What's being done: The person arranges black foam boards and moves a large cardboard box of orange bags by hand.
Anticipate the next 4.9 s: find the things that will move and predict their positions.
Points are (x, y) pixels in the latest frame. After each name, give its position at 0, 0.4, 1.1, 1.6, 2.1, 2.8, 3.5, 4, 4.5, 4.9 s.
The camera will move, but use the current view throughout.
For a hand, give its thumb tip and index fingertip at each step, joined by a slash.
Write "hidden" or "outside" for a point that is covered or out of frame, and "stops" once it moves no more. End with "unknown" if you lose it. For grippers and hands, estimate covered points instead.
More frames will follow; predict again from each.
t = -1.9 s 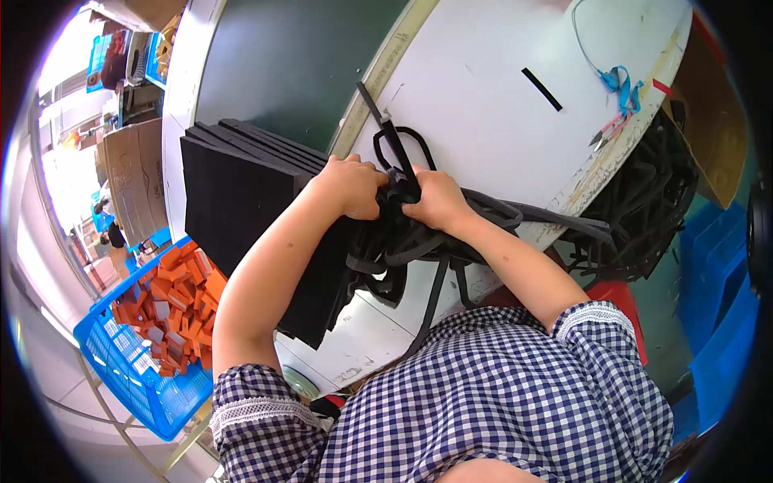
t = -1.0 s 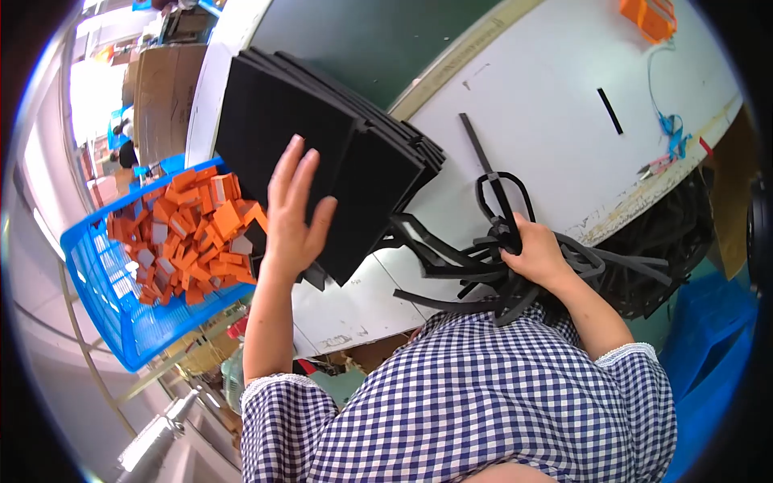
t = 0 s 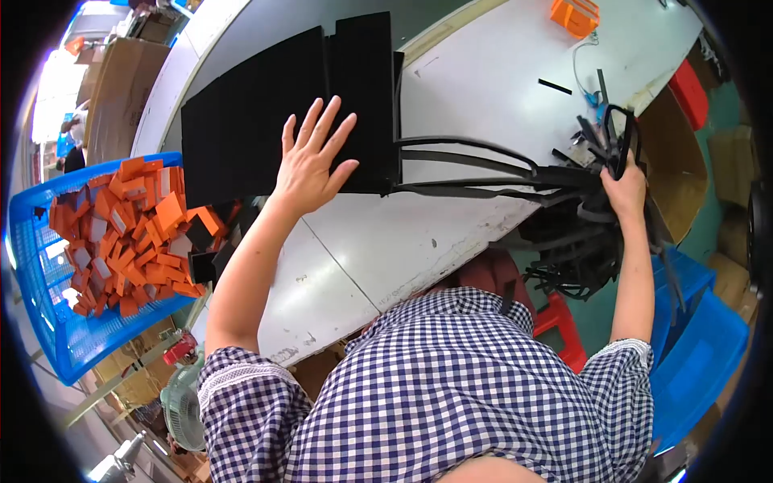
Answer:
stack of black foam boards: (296, 121) (326, 114) (425, 73) (410, 74) (396, 87) (368, 100) (384, 94) (397, 89) (431, 73) (442, 65)
bunch of black foam strips: (604, 179) (650, 198) (627, 214) (596, 220) (596, 220) (596, 220) (596, 220) (596, 220) hidden hidden
left hand: (353, 159)/(350, 115) (432, 67)/(401, 32) (483, 64)/(481, 27) (487, 61)/(482, 25) (486, 62)/(483, 25) (457, 53)/(446, 18) unknown
right hand: (604, 166)/(615, 147) (657, 196)/(672, 191) (632, 206)/(647, 208) (629, 116)/(639, 106) (504, 100)/(507, 113) (486, 73)/(497, 78) (479, 73)/(485, 73) (487, 100)/(487, 88) (476, 118)/(471, 109) (487, 139)/(483, 117)

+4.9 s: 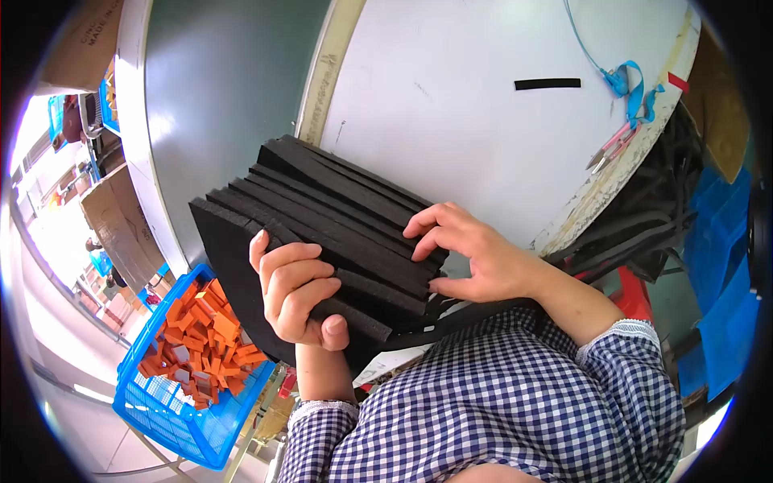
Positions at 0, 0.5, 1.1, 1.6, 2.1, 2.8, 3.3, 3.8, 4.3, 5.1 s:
stack of black foam boards: (324, 248) (334, 242) (311, 245) (316, 255) (323, 263) (322, 271) (323, 275) (326, 298) (287, 338) (287, 335)
left hand: (346, 314)/(333, 278) (354, 303)/(337, 271) (358, 299)/(340, 271) (257, 233)/(225, 187) (289, 212)/(282, 197) (274, 225)/(278, 208) (273, 218)/(280, 204) (250, 241)/(242, 203) (329, 338)/(291, 307) (284, 301)/(242, 279)
right hand: (435, 286)/(421, 260) (436, 290)/(448, 276) (393, 208)/(393, 192) (350, 177)/(346, 165) (333, 186)/(345, 172) (333, 200)/(336, 192) (361, 204)/(357, 194) (434, 252)/(435, 238) (308, 320)/(303, 251) (271, 292)/(281, 257)

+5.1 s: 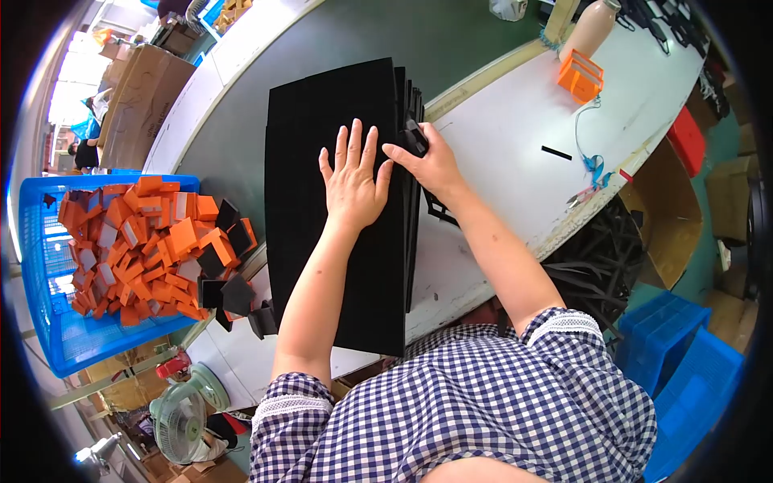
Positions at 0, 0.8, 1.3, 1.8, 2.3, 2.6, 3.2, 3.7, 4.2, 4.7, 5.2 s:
stack of black foam boards: (342, 205) (355, 196) (367, 193) (377, 187) (380, 185) (381, 183) (384, 181) (381, 169) (359, 162) (354, 156) (347, 159)
bunch of looped black foam strips: (417, 141) (417, 107) (452, 155) (460, 183) (460, 186) (464, 185) (458, 189) (468, 191) (452, 143) stops
left hand: (388, 163)/(372, 129) (379, 147)/(356, 115) (402, 199)/(378, 155) (402, 199)/(379, 154) unknown
right hand: (391, 147)/(407, 139) (405, 112)/(407, 105) (437, 161)/(435, 154) (442, 181)/(445, 183) (436, 204)/(436, 194) (444, 197)/(442, 179) (438, 195)/(439, 195) (455, 184)/(473, 166) (372, 94)/(382, 100) (385, 92)/(392, 92) (368, 77)/(364, 76)

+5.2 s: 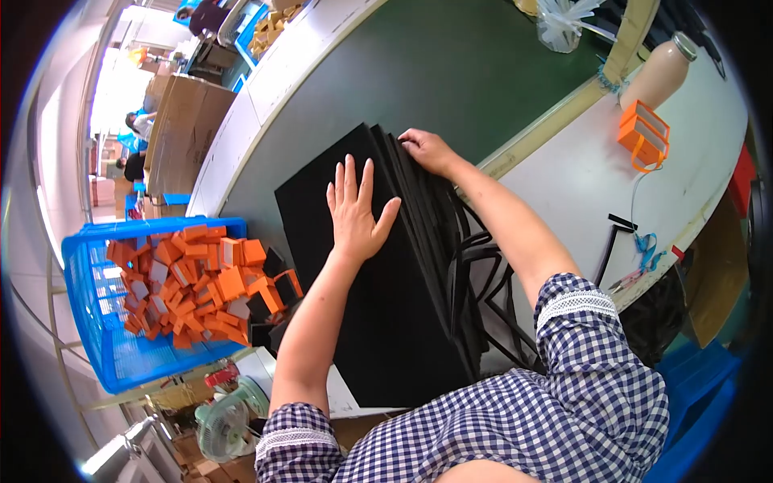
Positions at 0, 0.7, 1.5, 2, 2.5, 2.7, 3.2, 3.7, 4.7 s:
stack of black foam boards: (374, 266) (409, 307) (441, 289) (450, 294) (408, 291) (403, 291) (395, 289) stops
bunch of looped black foam strips: (473, 268) (476, 371) (512, 336) (509, 347) (480, 320) (468, 322) (466, 317) (463, 306) (468, 299)
left hand: (394, 200)/(367, 159) (448, 339)/(449, 284) (449, 335)/(453, 278) (456, 308)/(443, 248) (420, 303)/(410, 259) (420, 301)/(409, 258) (417, 296)/(408, 255) unknown
right hand: (402, 143)/(398, 139) (498, 299)/(500, 285) (494, 308)/(501, 299) (493, 327)/(491, 320) (471, 241)/(467, 241) (453, 256)/(456, 253) (455, 241)/(459, 244) (461, 204)/(462, 188) (460, 223)/(465, 209)

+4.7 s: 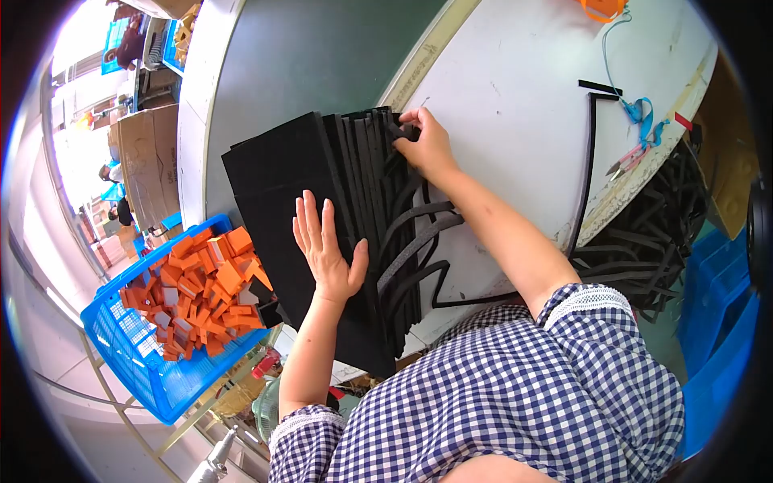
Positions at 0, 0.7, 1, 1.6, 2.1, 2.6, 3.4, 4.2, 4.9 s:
stack of black foam boards: (324, 235) (321, 243) (312, 256) (342, 229) (316, 241) (308, 241) (300, 240) (321, 215) (315, 219)
bunch of looped black foam strips: (411, 227) (413, 227) (420, 224) (394, 221) (400, 226) (395, 233) (409, 210) (396, 211) (390, 221)
left hand: (358, 241)/(326, 198) (360, 239)/(324, 199) (359, 240)/(323, 201) (336, 193)/(294, 168) (339, 201)/(290, 171) (339, 200)/(292, 171) (350, 239)/(310, 209) (351, 235)/(311, 204) (346, 242)/(309, 207)
right hand: (395, 140)/(398, 123) (396, 139)/(406, 134) (414, 154)/(420, 147) (375, 148)/(372, 136) (354, 164)/(367, 148) (381, 178)/(380, 158) (383, 173)/(384, 162) (389, 181)/(397, 170) (361, 195)/(384, 172)

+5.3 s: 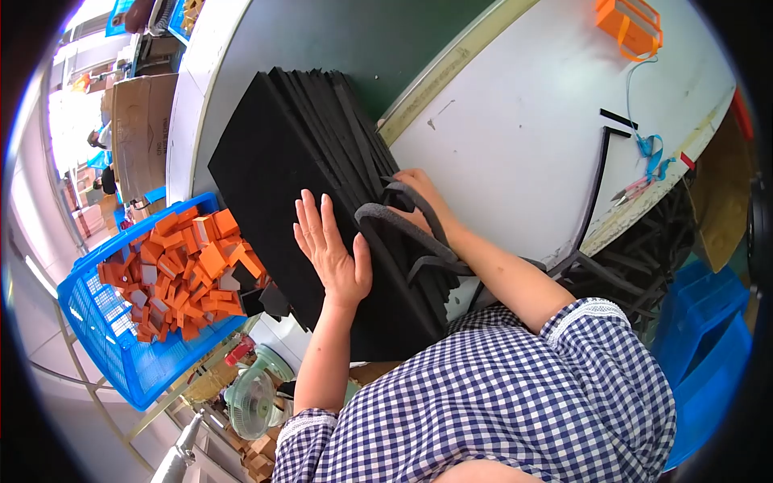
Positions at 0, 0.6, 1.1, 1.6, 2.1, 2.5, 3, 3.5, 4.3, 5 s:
stack of black foam boards: (326, 211) (327, 222) (324, 233) (320, 238) (327, 242) (333, 243) (332, 243) (330, 244) (312, 236) (296, 230)
bunch of looped black foam strips: (408, 223) (433, 231) (414, 221) (433, 264) (446, 272) (438, 271) (450, 267) (448, 270) (427, 240) (418, 229)
left hand: (358, 234)/(323, 196) (359, 233)/(322, 196) (382, 278)/(341, 242) stops
right hand: (386, 202)/(393, 179) (424, 225)/(415, 204) (400, 191)/(394, 182) (401, 305)/(399, 239) (411, 288)/(414, 247) (425, 279)/(421, 253) (431, 270)/(422, 234) (421, 244)/(427, 227) (388, 220)/(384, 203) (394, 194)/(390, 181)

